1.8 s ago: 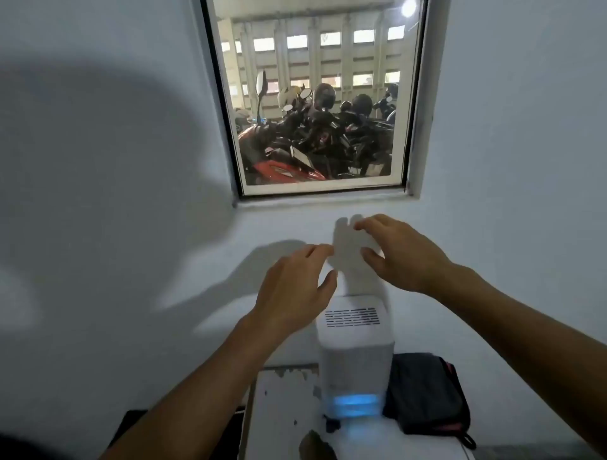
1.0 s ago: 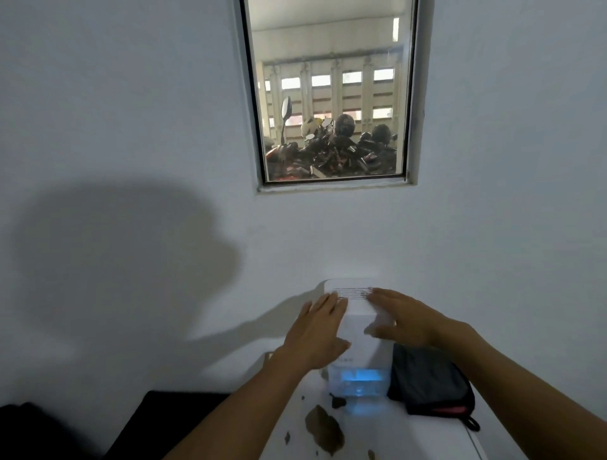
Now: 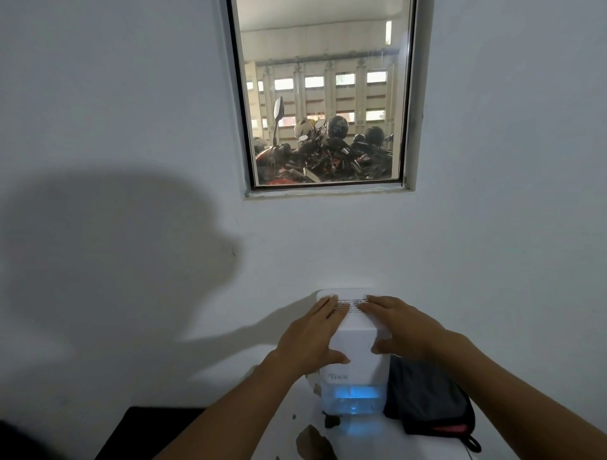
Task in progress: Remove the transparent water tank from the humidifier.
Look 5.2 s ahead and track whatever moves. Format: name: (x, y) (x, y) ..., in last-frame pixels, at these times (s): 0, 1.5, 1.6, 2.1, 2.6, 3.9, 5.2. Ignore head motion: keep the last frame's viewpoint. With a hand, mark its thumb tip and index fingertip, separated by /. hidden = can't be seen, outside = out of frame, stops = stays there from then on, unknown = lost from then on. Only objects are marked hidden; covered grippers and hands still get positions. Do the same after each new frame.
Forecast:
transparent water tank with white lid: (354, 398) (351, 400) (352, 399) (353, 400) (358, 419) (356, 453) (538, 383)
left hand: (349, 354)/(344, 296) (363, 362)/(336, 353) (364, 365)/(339, 356) (363, 374)/(340, 361) (362, 385)/(338, 382) (347, 426)/(332, 413) (532, 347)/(503, 350)
right hand: (370, 347)/(358, 297) (371, 398)/(371, 365) (371, 396)/(373, 365) (371, 392)/(377, 376) (387, 409)/(391, 414) (383, 420)/(375, 418) (556, 351)/(548, 369)

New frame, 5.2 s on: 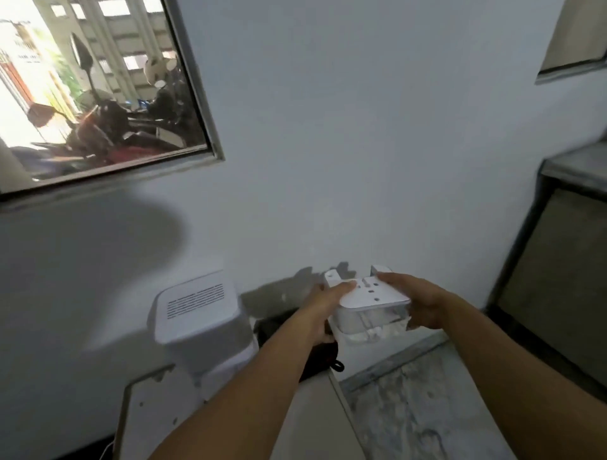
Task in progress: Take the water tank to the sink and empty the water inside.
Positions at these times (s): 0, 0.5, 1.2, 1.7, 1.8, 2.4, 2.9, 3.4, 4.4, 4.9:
transparent water tank with white lid: (368, 306) (437, 214) (471, 159) outside outside outside outside outside outside outside
left hand: (356, 283)/(342, 289) (432, 179)/(411, 193) (465, 123)/(439, 154) outside outside outside outside outside outside outside
right hand: (378, 277)/(377, 291) (434, 186)/(428, 205) (466, 122)/(458, 156) outside outside outside outside outside outside outside

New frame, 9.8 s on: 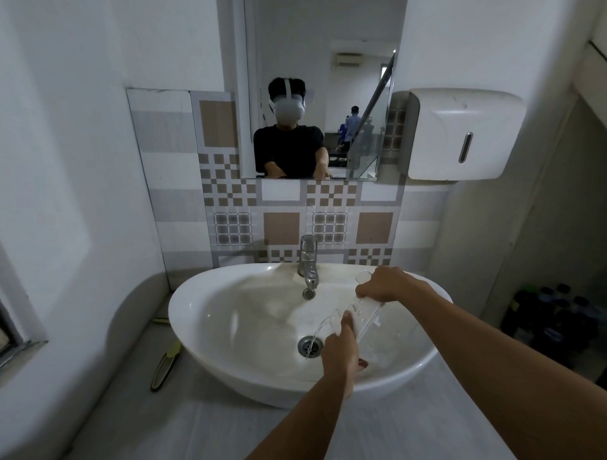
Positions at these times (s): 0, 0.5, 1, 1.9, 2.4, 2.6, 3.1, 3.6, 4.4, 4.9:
transparent water tank with white lid: (377, 326) (378, 325) (377, 324) (369, 320) (369, 320) (369, 318) (369, 318) (365, 317) stops
right hand: (354, 288)/(370, 291) (357, 285)/(373, 292) (355, 286)/(367, 291) (347, 284)/(361, 283) (346, 285)/(359, 286) (345, 285)/(358, 285) (344, 285)/(357, 285) (344, 286)/(355, 283) (342, 285)/(354, 280) (342, 284)/(354, 276)

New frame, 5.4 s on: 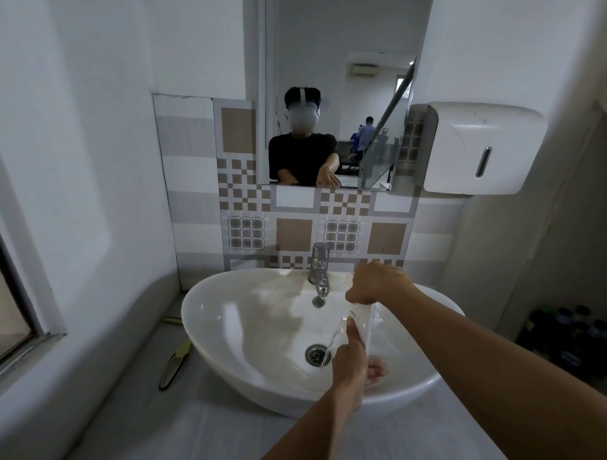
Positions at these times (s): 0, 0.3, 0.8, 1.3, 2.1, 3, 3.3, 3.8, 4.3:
right hand: (353, 295)/(363, 283) (352, 296)/(361, 284) (351, 294)/(361, 288) (351, 295)/(361, 287) (349, 294)/(359, 285) (348, 293)/(357, 283) (346, 294)/(355, 283) (345, 293)/(353, 281) (343, 294)/(350, 282)

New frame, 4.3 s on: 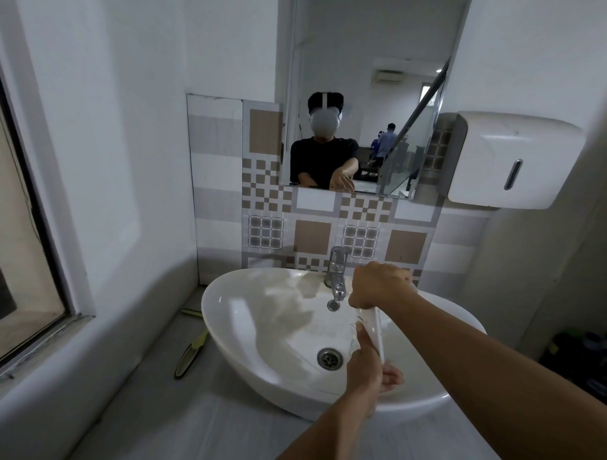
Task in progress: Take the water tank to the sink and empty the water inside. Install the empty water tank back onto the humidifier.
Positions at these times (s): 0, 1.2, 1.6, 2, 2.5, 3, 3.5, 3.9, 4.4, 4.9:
transparent water tank with white lid: (380, 334) (379, 333) (379, 334) (379, 334) (379, 334) (379, 334) (379, 334) (379, 333) (379, 328) (318, 294)
left hand: (358, 326)/(383, 354) (355, 326)/(380, 351) (354, 326)/(374, 348) (355, 326)/(378, 349) (354, 325)/(376, 351) (354, 324)/(371, 346) (355, 324)/(372, 345) (355, 324)/(375, 348) (353, 321)/(373, 346) (289, 286)/(289, 295)
right hand: (361, 299)/(368, 288) (353, 300)/(363, 282) (352, 301)/(361, 282) (353, 302)/(362, 281) (351, 302)/(361, 279) (353, 301)/(363, 278) (353, 302)/(362, 279) (354, 301)/(364, 279) (351, 302)/(360, 280) (302, 264)/(306, 254)

